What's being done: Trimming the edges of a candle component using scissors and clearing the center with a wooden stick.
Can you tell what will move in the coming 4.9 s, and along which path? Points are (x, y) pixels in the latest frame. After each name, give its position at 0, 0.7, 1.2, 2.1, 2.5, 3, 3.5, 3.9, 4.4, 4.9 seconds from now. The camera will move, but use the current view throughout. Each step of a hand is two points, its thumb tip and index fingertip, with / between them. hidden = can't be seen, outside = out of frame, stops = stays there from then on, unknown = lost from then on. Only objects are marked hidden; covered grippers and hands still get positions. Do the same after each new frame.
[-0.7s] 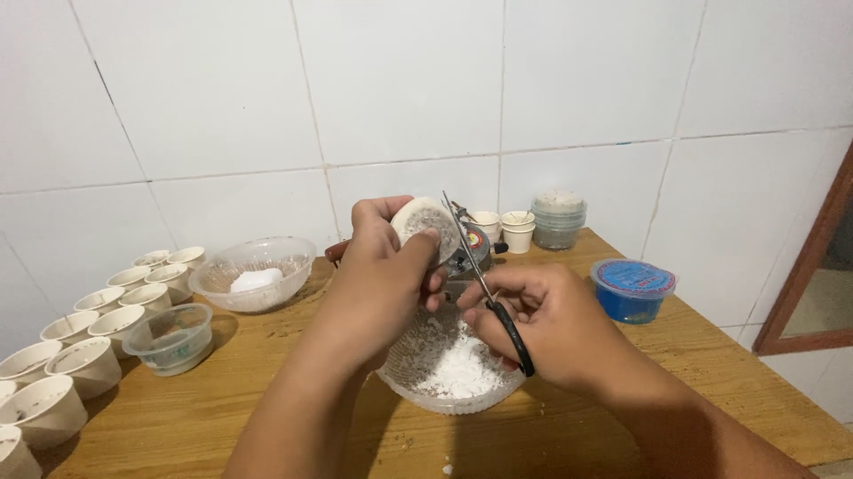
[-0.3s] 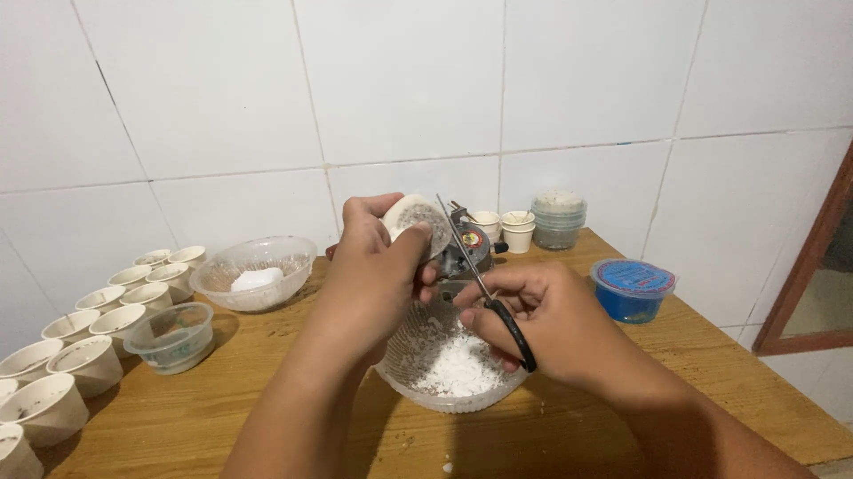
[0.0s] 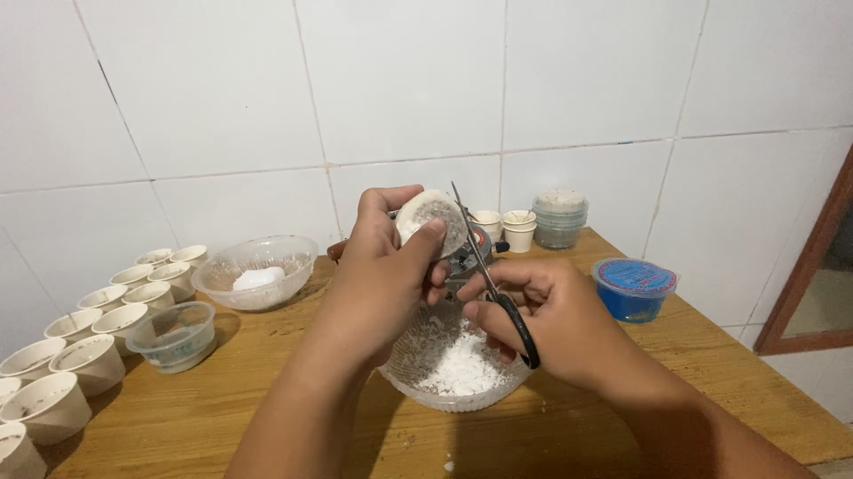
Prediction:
round white wax disc: (432, 224) (415, 229) (431, 229) (426, 227) (421, 224) (429, 230) (418, 231) (419, 220) (425, 222) (418, 225)
left hand: (438, 221)/(428, 196) (419, 224)/(411, 200) (435, 224)/(438, 201) (434, 220)/(416, 204) (425, 221)/(408, 203) (435, 227)/(424, 206) (423, 225)/(404, 209) (424, 225)/(406, 209) (430, 222)/(421, 203) (423, 222)/(410, 208)
right hand: (466, 307)/(462, 305) (474, 317)/(462, 317) (464, 309)/(461, 308) (462, 309)/(459, 315) (473, 314)/(465, 320) (468, 309)/(469, 322) (481, 319)/(468, 326) (470, 310)/(462, 304) (472, 321)/(463, 313) (477, 324)/(467, 317)

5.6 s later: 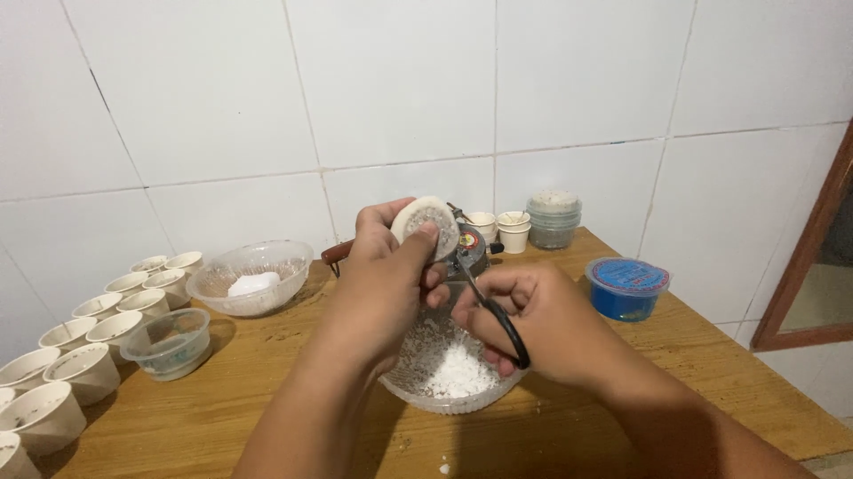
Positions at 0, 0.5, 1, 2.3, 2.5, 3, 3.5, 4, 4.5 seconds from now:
round white wax disc: (425, 229) (409, 213) (435, 212) (453, 210) (425, 216) (344, 289) (355, 322) (350, 342) (347, 341)
black-handled scissors: (477, 290) (483, 282) (490, 265) (509, 261) (508, 251) (532, 279) (514, 273) (513, 276) (665, 349)
left hand: (428, 228)/(422, 210) (407, 230)/(391, 187) (430, 228)/(425, 210) (429, 242)/(439, 229) (428, 236)/(424, 229) (343, 285)/(342, 264) (343, 308)/(364, 304) (350, 322)/(349, 319) (362, 417)/(370, 403)
right hand: (462, 322)/(454, 318) (460, 310)/(459, 299) (485, 257)/(459, 295) (514, 243)/(473, 277) (495, 252)/(482, 270) (521, 310)/(537, 297) (497, 307)/(520, 291) (518, 313)/(534, 298) (638, 387)/(678, 339)

